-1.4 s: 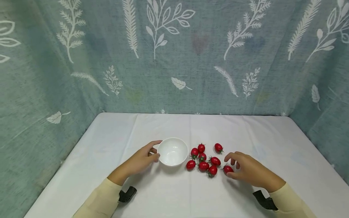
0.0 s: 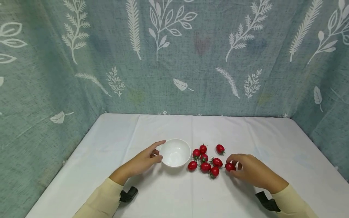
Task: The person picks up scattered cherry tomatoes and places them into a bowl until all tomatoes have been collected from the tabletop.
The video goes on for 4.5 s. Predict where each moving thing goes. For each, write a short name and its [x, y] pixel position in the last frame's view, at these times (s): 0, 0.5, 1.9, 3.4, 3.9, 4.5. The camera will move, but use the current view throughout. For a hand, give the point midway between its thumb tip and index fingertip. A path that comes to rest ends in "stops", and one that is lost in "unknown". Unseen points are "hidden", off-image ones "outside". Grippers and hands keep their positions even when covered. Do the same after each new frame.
red cherry tomato: [230, 167] [222, 161] [185, 151] [179, 156] stops
right hand: [221, 169] [213, 161] [177, 152] [171, 156] [174, 153] [194, 150]

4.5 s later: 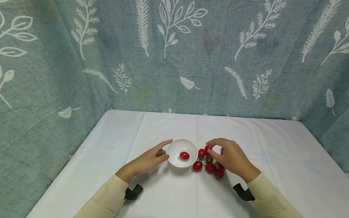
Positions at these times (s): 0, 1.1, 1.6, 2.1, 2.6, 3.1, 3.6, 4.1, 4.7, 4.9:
red cherry tomato: hidden [226, 149] [226, 149] [226, 150] [224, 148] [219, 148] [207, 149] [195, 150] [188, 151] [187, 151]
right hand: [200, 150] [217, 149] [217, 151] [217, 151] [215, 149] [210, 149] [198, 151] [186, 151] [179, 152] [179, 152]

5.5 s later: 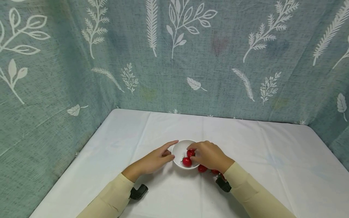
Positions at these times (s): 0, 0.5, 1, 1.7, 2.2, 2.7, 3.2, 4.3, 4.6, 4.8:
right hand: [183, 154] [182, 156] [183, 154] [200, 154] [213, 157] [218, 160] [219, 163] stops

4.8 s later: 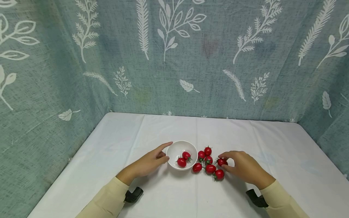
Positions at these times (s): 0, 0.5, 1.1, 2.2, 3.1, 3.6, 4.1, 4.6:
red cherry tomato: [222, 162] [214, 157] [198, 151] [183, 154] [184, 157] [186, 159] stops
right hand: [213, 162] [206, 157] [189, 153] [175, 156] [177, 159] [177, 158] [187, 153] [197, 152]

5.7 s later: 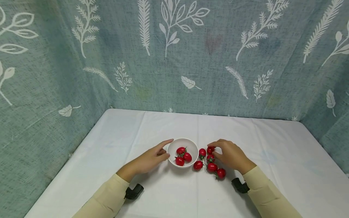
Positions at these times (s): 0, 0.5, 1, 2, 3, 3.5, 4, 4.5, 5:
red cherry tomato: [210, 150] [211, 150] [211, 151] [212, 151] [213, 148] [205, 146] [194, 147] [188, 149] [186, 151]
right hand: [204, 151] [205, 151] [205, 152] [205, 152] [205, 150] [198, 149] [187, 149] [181, 151] [180, 152]

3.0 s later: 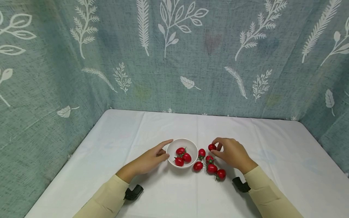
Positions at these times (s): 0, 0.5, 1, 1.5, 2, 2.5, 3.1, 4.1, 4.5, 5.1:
red cherry tomato: [212, 148] [205, 146] [194, 148] [187, 149] stops
right hand: [205, 150] [197, 149] [187, 150] [181, 151] [179, 152] [181, 152] [193, 150] [201, 158] stops

